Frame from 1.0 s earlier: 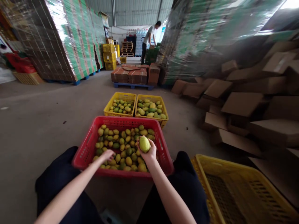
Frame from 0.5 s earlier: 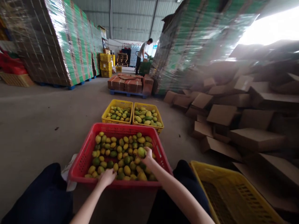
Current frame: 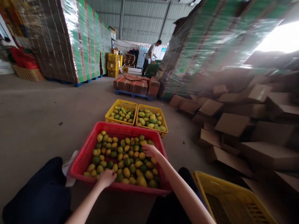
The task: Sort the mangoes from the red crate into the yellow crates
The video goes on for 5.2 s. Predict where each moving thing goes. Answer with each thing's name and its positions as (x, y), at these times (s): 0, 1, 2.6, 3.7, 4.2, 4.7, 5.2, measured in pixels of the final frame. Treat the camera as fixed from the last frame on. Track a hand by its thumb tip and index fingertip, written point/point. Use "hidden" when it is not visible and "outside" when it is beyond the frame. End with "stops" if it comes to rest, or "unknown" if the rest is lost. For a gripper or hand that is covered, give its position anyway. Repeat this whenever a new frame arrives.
round green mango: hidden hidden (149, 151) (138, 149) (137, 148) (137, 151) (138, 155)
yellow mango: hidden hidden hidden (120, 142) (122, 147) (126, 152) (126, 152)
left hand: (116, 173)/(115, 177) (99, 163)/(102, 163) (113, 174)/(112, 171) (116, 139)/(121, 144) (127, 155)/(124, 142) (127, 157)/(128, 145) (127, 151)/(127, 149)

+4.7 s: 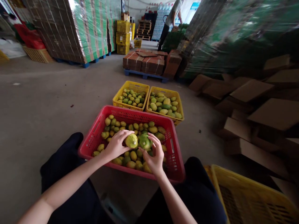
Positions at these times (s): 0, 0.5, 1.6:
yellow mango: (132, 141) (132, 141) (124, 142)
left hand: (133, 147)/(135, 133) (132, 140)/(134, 137) (123, 133)/(128, 136)
right hand: (141, 148)/(147, 137) (150, 139)/(145, 141) (147, 138)/(144, 140)

